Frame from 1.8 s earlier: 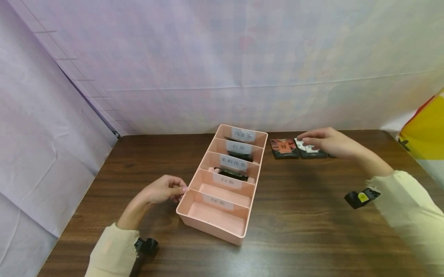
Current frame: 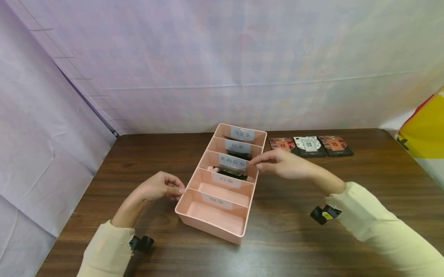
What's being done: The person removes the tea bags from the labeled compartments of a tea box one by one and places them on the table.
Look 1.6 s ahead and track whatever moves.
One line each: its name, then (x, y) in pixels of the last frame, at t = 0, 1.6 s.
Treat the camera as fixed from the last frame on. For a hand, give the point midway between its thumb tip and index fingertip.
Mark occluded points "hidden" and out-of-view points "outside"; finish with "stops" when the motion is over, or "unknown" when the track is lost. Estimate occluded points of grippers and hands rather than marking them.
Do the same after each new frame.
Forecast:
right hand: (259, 164) (249, 174)

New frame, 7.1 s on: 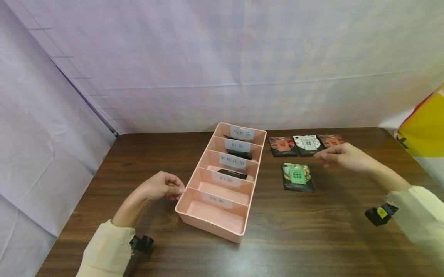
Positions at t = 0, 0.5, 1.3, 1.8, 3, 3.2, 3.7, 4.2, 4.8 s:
light green tea bag: (298, 177) (297, 177) (294, 174) (291, 172) stops
right hand: (322, 155) (312, 172) (304, 175) (301, 172) (304, 161) (303, 158) (296, 156) (287, 154) (272, 157)

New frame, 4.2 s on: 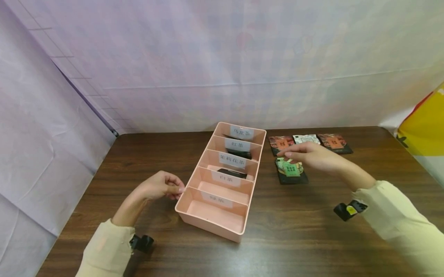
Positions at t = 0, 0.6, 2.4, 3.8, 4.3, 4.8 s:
right hand: (286, 154) (272, 156) (248, 178) (250, 176) stops

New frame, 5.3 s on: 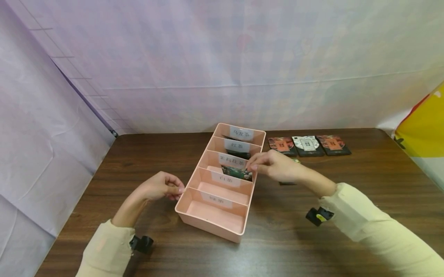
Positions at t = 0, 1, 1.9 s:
dark green tea bag: (237, 173) (242, 157) hidden
right hand: (255, 168) (262, 150) unknown

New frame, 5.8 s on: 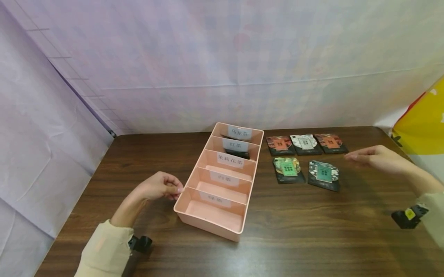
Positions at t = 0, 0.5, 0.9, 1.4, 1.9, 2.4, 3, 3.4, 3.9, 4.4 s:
dark green tea bag: (324, 175) (324, 175) (323, 174) (321, 171) stops
right hand: (351, 156) (340, 166) (332, 173) (330, 168) (327, 166) unknown

